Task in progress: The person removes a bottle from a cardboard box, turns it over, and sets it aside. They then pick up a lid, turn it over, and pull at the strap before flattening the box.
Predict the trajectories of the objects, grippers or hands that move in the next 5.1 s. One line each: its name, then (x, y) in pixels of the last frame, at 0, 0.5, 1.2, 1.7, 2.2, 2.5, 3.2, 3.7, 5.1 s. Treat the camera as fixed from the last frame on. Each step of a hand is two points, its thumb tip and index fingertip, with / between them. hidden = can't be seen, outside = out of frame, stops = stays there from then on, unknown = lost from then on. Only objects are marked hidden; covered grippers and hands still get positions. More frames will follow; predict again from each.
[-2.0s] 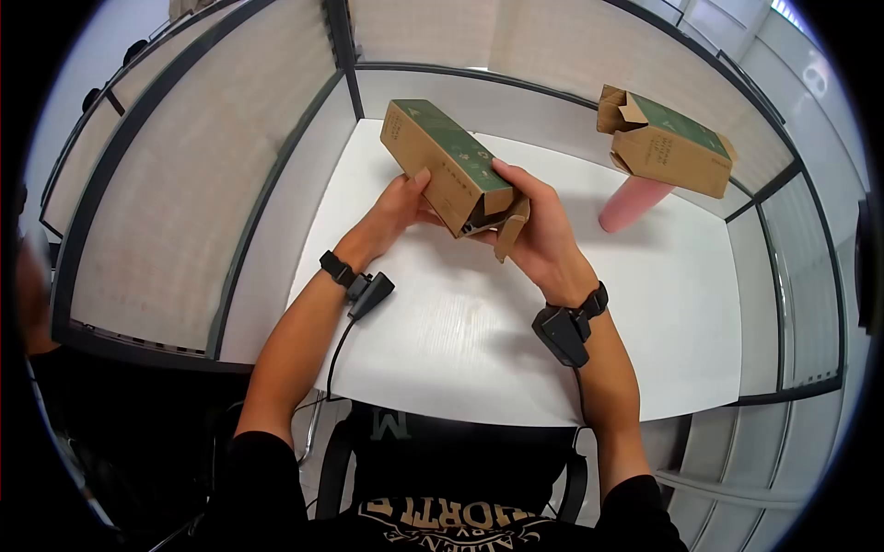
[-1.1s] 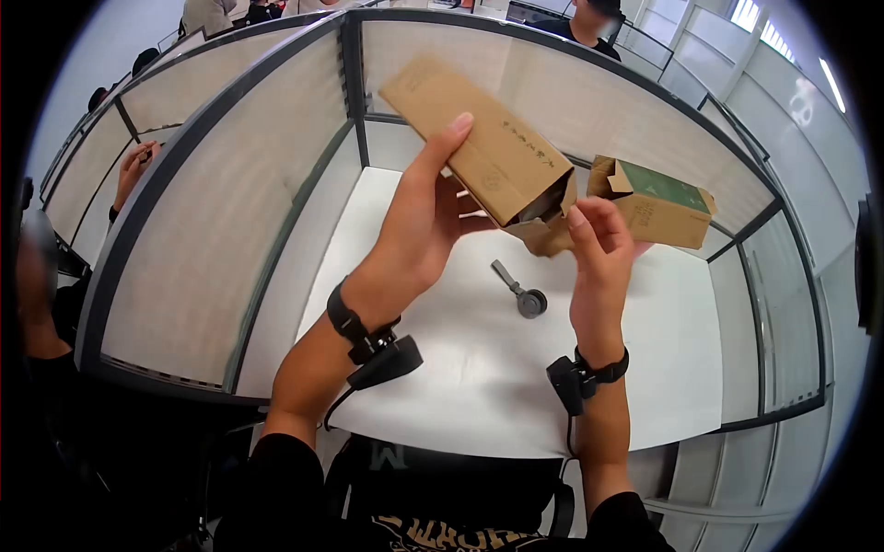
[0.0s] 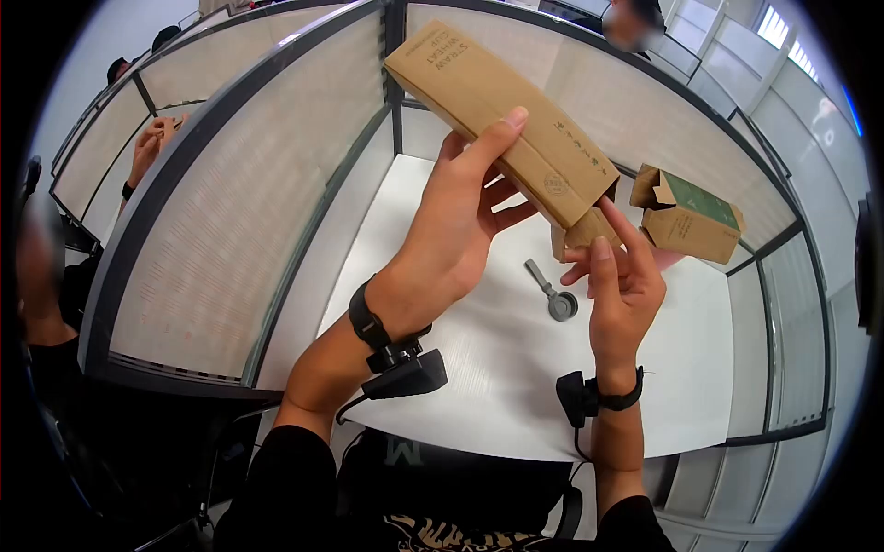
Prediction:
brown and green cardboard box: (506, 127) (522, 136) (550, 161) (555, 156) (508, 126) (527, 143) (541, 156) (536, 152) (529, 278)
beige bottle: hidden hidden hidden hidden (669, 311) (631, 304) (592, 321) (608, 309) (671, 342)
gray lid with strap: hidden hidden hidden (617, 263) (772, 358) (709, 279) (666, 275) (672, 268) (744, 309)
left hand: (512, 115)/(520, 129) (533, 130)/(532, 136) (554, 148)/(561, 166) (549, 131)/(558, 159) (489, 89)/(499, 112) (472, 81)/(513, 110) (468, 78)/(521, 105) (459, 76)/(518, 101) (640, 418)/(645, 352)
right hand: (598, 242)/(601, 201) (575, 250)/(613, 198) (587, 257)/(626, 221) (598, 276)/(647, 238) (766, 418)/(778, 303) (743, 298)/(709, 239) (704, 301)/(645, 237) (709, 289)/(658, 233) (781, 321)/(737, 251)

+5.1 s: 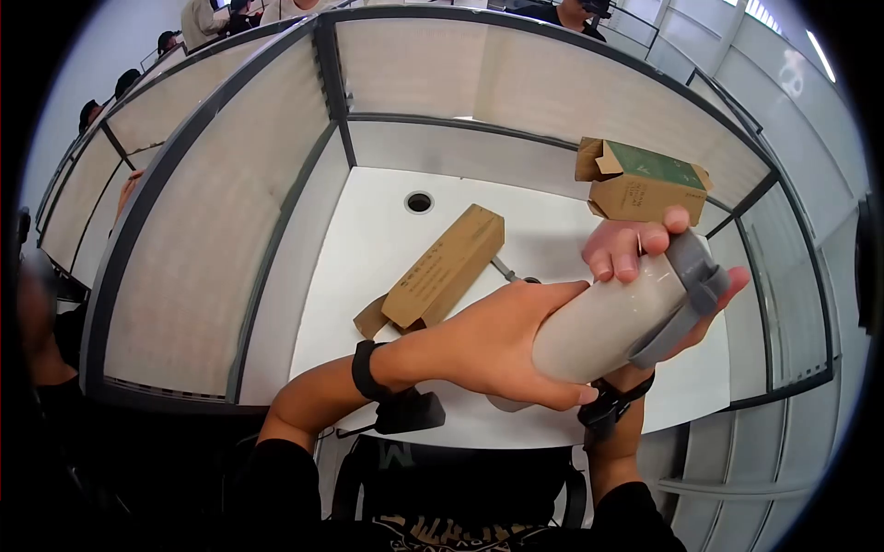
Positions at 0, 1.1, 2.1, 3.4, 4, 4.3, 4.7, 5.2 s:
beige bottle: (615, 315) (589, 313) (534, 272) (517, 220) (374, 168) (377, 187) (554, 328) (550, 386)
gray lid with strap: (698, 269) (704, 240) (673, 272) (600, 313) (499, 267) (510, 297) (495, 273) (477, 244)
left hand: (588, 399)/(595, 329) (602, 314)/(598, 295) (486, 304)/(468, 217) (543, 331)/(514, 130) (423, 186)/(397, 118) (492, 255)/(422, 133) (557, 355)/(561, 248) (572, 384)/(593, 339)
right hand: (749, 277)/(673, 207) (749, 252)/(687, 213) (701, 237)/(652, 195) (680, 229)/(647, 209) (454, 274)/(479, 209) (469, 258)/(510, 215) (473, 260)/(491, 220) (480, 277)/(491, 238)

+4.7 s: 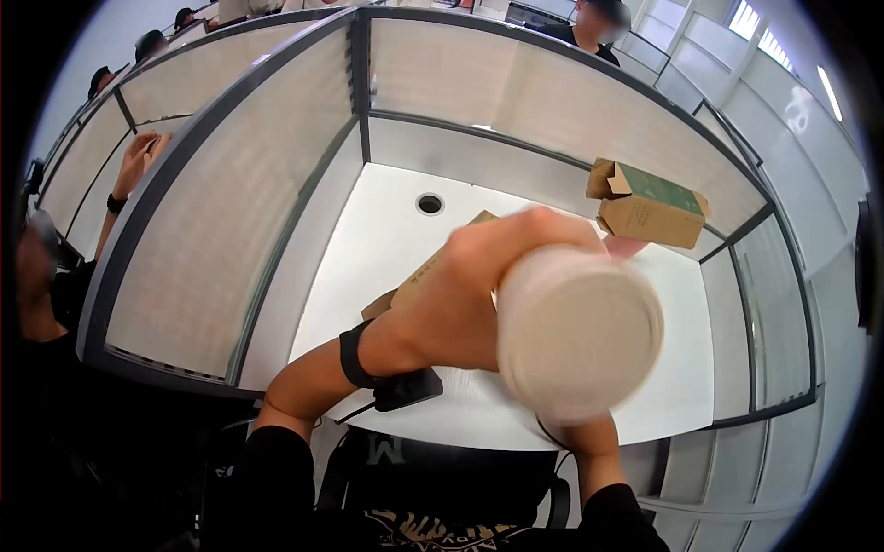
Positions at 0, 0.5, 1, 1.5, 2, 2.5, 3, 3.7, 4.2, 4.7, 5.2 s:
beige bottle: (573, 324) (569, 377) (600, 390) (586, 452) (582, 478) hidden hidden (526, 250) (455, 182) (438, 166) (441, 170)
gray lid with strap: (516, 273) (501, 245) hidden hidden hidden hidden hidden hidden (539, 287) (535, 287) (544, 279)
left hand: (578, 346)/(594, 249) (589, 373)/(616, 328) (610, 349)/(614, 293) (604, 369)/(611, 340) (599, 388)/(610, 359) (566, 395)/(574, 360) (541, 382)/(542, 342) (515, 281)/(530, 219) (483, 196)/(460, 149) (454, 166)/(428, 136) (453, 170)/(428, 145)
right hand: (498, 259)/(515, 224) (502, 276)/(513, 241) (436, 307)/(449, 278) (444, 305)/(459, 276) (442, 307)/(459, 277) (443, 298)/(462, 268) (533, 217)/(566, 195) (546, 254)/(566, 241) (534, 308)/(554, 286) (534, 310)/(548, 286) (542, 295)/(554, 278)

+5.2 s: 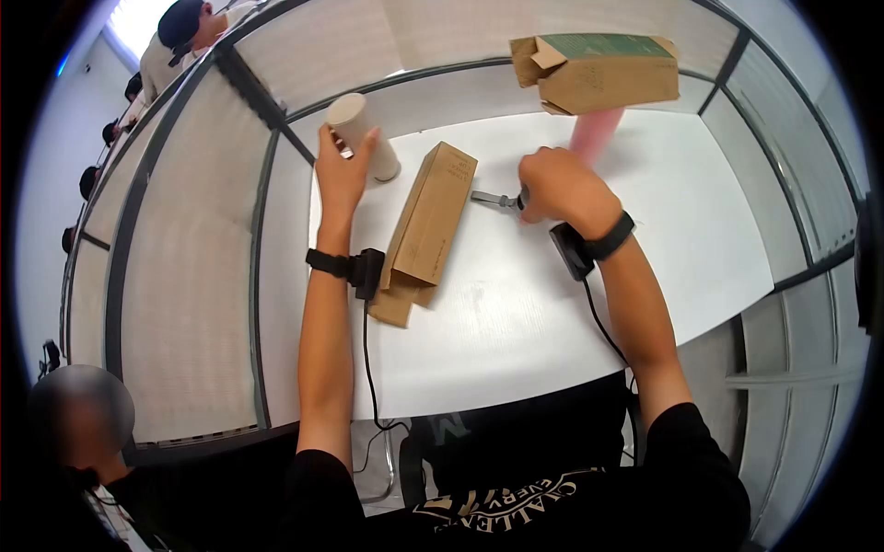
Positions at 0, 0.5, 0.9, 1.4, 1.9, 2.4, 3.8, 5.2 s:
gray lid with strap: (525, 195) (493, 144) (513, 132) (506, 143) (458, 108) (466, 126) (511, 160) (452, 129)
gray lid with strap: (522, 204) (454, 148) (469, 133) (461, 149) (415, 123) (446, 154) (522, 207) (468, 191)
left hand: (376, 130)/(345, 120) (420, 144)/(409, 80) (470, 159)/(455, 91) (490, 185)/(442, 86) (440, 133)/(425, 86) (426, 144)/(455, 144) (503, 253)/(467, 115) (467, 212)/(440, 130)
right hand: (530, 212)/(536, 188) (446, 182)/(455, 104) (464, 162)/(488, 75) (459, 210)/(481, 70) (470, 157)/(490, 103) (450, 172)/(475, 103) (510, 224)/(519, 122) (511, 225)/(483, 99)

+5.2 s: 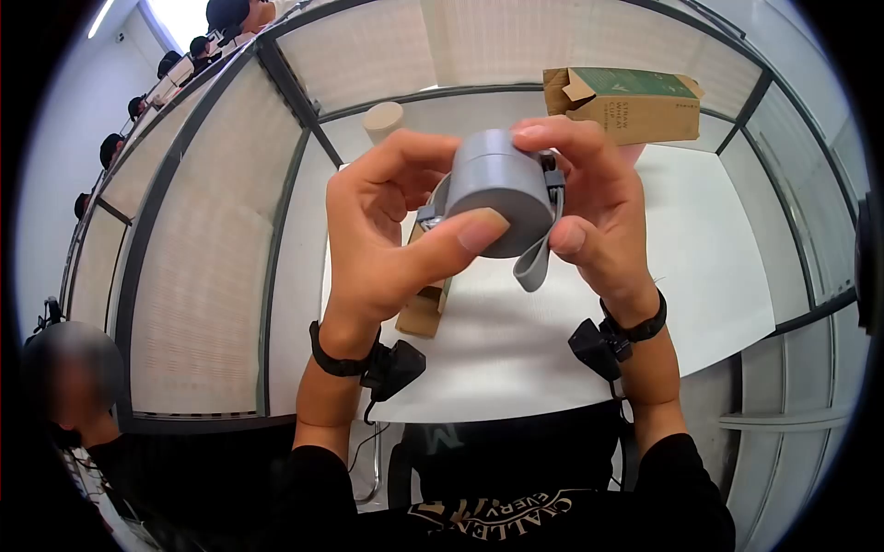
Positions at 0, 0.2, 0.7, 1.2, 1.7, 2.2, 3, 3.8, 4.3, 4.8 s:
brown and green cardboard box: (425, 297) (425, 297) (425, 297) (425, 297) (425, 297) (451, 268) (410, 332) (471, 210) (477, 199) (384, 230)
gray lid with strap: (490, 152) (483, 142) (459, 150) (441, 157) (426, 195) (510, 256) (519, 238) (539, 241) stops
gray lid with strap: (500, 210) (500, 189) (502, 169) (482, 162) (456, 217) (507, 249) (519, 232) (541, 263) stops
left hand: (497, 229)/(478, 151) (501, 209)/(473, 148) (509, 182)/(475, 158) (462, 141)/(445, 140) (411, 169)/(423, 184) (471, 246)/(423, 211) (395, 428)/(343, 391) (398, 228)/(417, 220) (386, 243)/(401, 210) (448, 261)/(437, 224)
right hand: (535, 244)/(521, 128) (518, 214)/(514, 125) (540, 183)/(509, 132) (483, 190)/(491, 149) (437, 229)/(452, 177) (488, 260)/(502, 237) (505, 249)/(517, 224) (549, 213)/(558, 195) (567, 199)/(556, 190) (473, 255)/(472, 239)

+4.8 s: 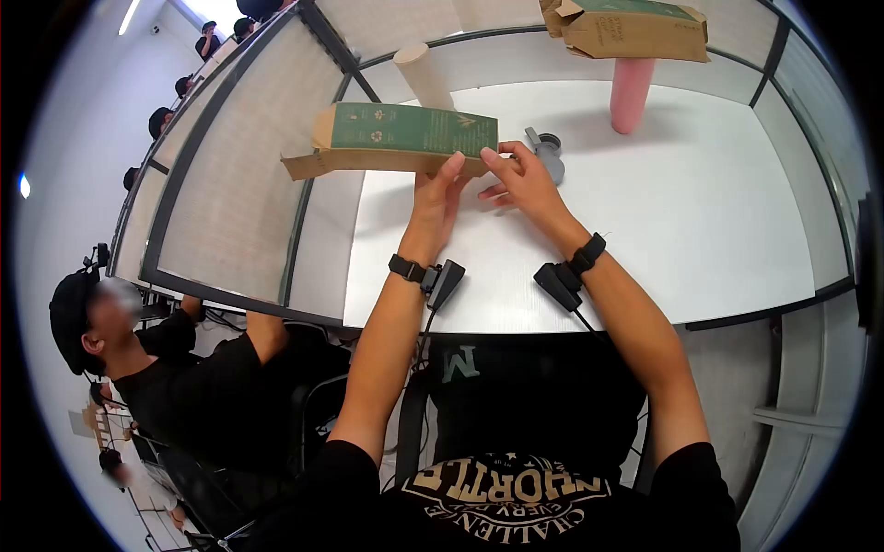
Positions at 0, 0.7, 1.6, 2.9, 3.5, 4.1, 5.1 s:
brown and green cardboard box: (407, 139) (411, 133) (422, 141) (447, 106) (419, 63) hidden hidden
left hand: (458, 156)/(455, 133) (446, 144)/(441, 136) (442, 146)/(445, 136) (460, 148)/(454, 137) (445, 126)/(455, 138) (206, 74)/(235, 80) (500, 151)/(499, 127)
right hand: (486, 157)/(492, 153) (481, 165)/(482, 178) (514, 137)/(489, 155) (503, 148)/(490, 147) (533, 129)/(521, 136) (516, 139)/(512, 158) (522, 166)/(534, 134)

